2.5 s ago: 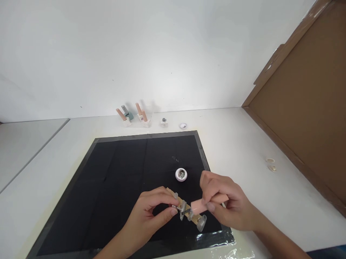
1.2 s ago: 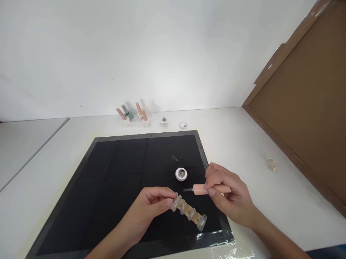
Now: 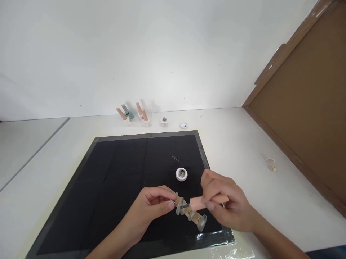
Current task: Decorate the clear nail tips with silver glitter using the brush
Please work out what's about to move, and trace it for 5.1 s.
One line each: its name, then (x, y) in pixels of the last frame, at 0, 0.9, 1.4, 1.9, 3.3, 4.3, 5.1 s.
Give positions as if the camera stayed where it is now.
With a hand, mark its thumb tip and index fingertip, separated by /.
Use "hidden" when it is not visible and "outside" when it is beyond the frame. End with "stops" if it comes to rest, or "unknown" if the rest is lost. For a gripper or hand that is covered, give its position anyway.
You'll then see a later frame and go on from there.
peach-handled nail polish brush: (206, 202) (207, 191) (197, 204) (204, 199) (205, 193) (207, 184) (208, 180)
clear nail tip on metal peg: (180, 206) (176, 205) (174, 196) (172, 199) (174, 201) (170, 202) (164, 190)
left hand: (177, 203)/(179, 201) (175, 202)/(178, 200) (179, 196)/(183, 199) (176, 199)/(180, 203) (178, 201)/(181, 207) (173, 197)/(175, 196) (168, 189)/(167, 191)
right hand: (203, 197)/(204, 206) (205, 188)/(205, 196) (198, 205)/(194, 211) (203, 198)/(201, 205) (203, 191)/(203, 199) (206, 179)/(207, 188) (208, 174)/(209, 184)

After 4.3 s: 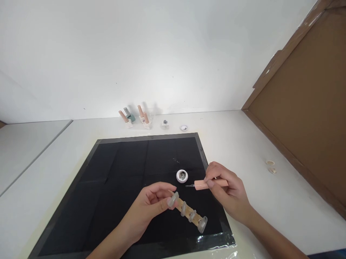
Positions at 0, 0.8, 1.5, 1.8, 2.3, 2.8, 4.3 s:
peach-handled nail polish brush: (208, 184) (208, 180) (207, 179) (207, 178) (207, 180) (206, 180) (195, 171)
clear nail tip on metal peg: (172, 201) (167, 191) (168, 193) stops
clear nail tip on metal peg: (176, 196) (176, 196) (176, 196) (176, 196) (177, 201) (177, 203) (156, 168)
left hand: (175, 197)/(177, 196) (169, 190)/(168, 191) (170, 194)/(170, 196) (164, 204)/(161, 209) (173, 205)/(173, 204) (173, 203)/(176, 203) (157, 172)/(157, 170)
right hand: (207, 179)/(207, 187) (208, 174)/(209, 184) (207, 173)/(208, 182) (206, 173)/(208, 182) (206, 173)/(208, 184) (206, 172)/(207, 183) (194, 171)/(193, 174)

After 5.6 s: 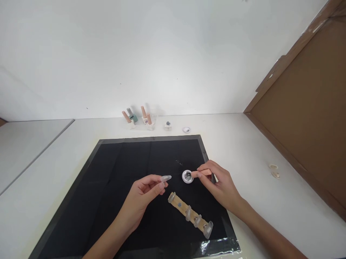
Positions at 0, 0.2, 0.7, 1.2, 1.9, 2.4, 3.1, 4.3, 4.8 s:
peach-handled nail polish brush: (200, 173) (203, 169) (206, 173) (203, 190) (204, 191) (205, 193) (199, 174) (200, 167) (204, 174)
clear nail tip on metal peg: (166, 178) (167, 179) (168, 181) (177, 200) (184, 212) (185, 217) (177, 200) (178, 200) (178, 197)
left hand: (167, 182)/(166, 182) (167, 182)/(166, 182) (167, 185)/(166, 188) (173, 202)/(175, 202) (181, 212)/(185, 212) (183, 217)/(186, 217) (176, 205)/(176, 204) (175, 207)/(177, 206) (176, 202)/(178, 200)
right hand: (198, 172)/(198, 177) (202, 167)/(200, 171) (208, 169)/(204, 170) (202, 194)/(201, 186) (202, 191)/(204, 189) (200, 194)/(203, 194) (198, 174)/(195, 176) (200, 163)/(199, 168) (205, 169)/(202, 171)

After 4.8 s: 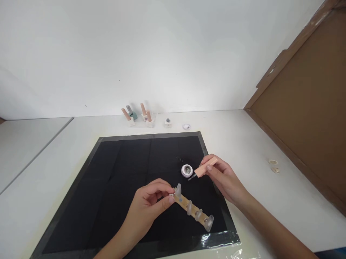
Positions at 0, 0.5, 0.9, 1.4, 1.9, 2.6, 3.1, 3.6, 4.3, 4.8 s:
peach-handled nail polish brush: (204, 169) (199, 187) (204, 185) (204, 195) (208, 188) (206, 168) (205, 159) (194, 159) (196, 160) (201, 164)
clear nail tip on metal peg: (178, 191) (184, 200) (184, 202) (183, 203) (184, 203) (182, 201) (179, 195) (177, 191) (168, 175) (168, 171)
left hand: (176, 196)/(178, 194) (179, 203)/(183, 203) (180, 204)/(184, 204) (181, 203)/(183, 202) (181, 204)/(184, 203) (180, 202)/(182, 200) (176, 198)/(178, 197) (174, 194)/(176, 192) (170, 177)/(169, 174) (168, 174)/(168, 174)
right hand: (205, 164)/(202, 166) (199, 185)/(196, 183) (201, 186)/(202, 182) (208, 198)/(203, 195) (207, 189)/(206, 193) (203, 168)/(201, 172) (201, 163)/(196, 159) (190, 176)/(188, 163) (197, 173)/(190, 165) (200, 166)/(192, 162)

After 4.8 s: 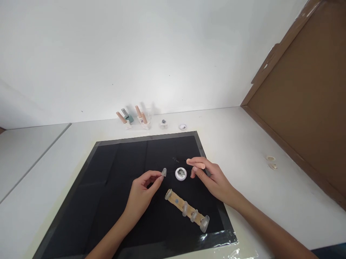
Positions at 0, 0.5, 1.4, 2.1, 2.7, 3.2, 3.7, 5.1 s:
peach-handled nail polish brush: (196, 164) (191, 170) (189, 169) (190, 167) (194, 164) (196, 169) (192, 185) (198, 183)
clear nail tip on metal peg: (164, 173) (163, 174) (164, 174) (163, 175) (164, 175) (167, 180) (177, 197) (183, 208)
left hand: (163, 176)/(164, 176) (163, 177)/(163, 177) (162, 179)/(163, 179) (163, 179)/(164, 179) (163, 179)/(164, 179) (163, 184)/(167, 185) (170, 197)/(176, 198) (175, 208)/(181, 209)
right hand: (194, 167)/(187, 163) (191, 170)/(185, 174) (189, 170)/(182, 173) (189, 166)/(184, 171) (193, 160)/(191, 165) (199, 169)/(193, 166) (190, 186)/(189, 188) (194, 185)/(193, 191)

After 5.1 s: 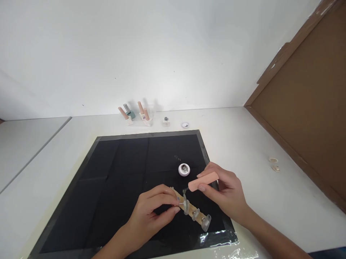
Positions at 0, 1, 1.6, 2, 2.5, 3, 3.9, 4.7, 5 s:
peach-handled nail polish brush: (202, 182) (201, 191) (198, 196) (207, 188) (206, 190) (207, 189) (208, 189) (202, 197) (211, 197)
clear nail tip on metal peg: (185, 206) (180, 203) (176, 198) (177, 195) (178, 198) (181, 201) (183, 208) (185, 211) (185, 211)
left hand: (177, 205)/(183, 207) (177, 203)/(181, 202) (178, 198)/(180, 203) (176, 198)/(178, 203) (177, 199)/(180, 204) (180, 204)/(182, 207) (178, 207)/(184, 210) stops
right hand: (198, 183)/(197, 190) (197, 196)/(195, 192) (198, 201)/(193, 194) (204, 193)/(199, 191) (205, 192)/(200, 194) (206, 194)/(202, 195) (207, 191)/(204, 195) (201, 199)/(196, 201) (209, 197)/(206, 201)

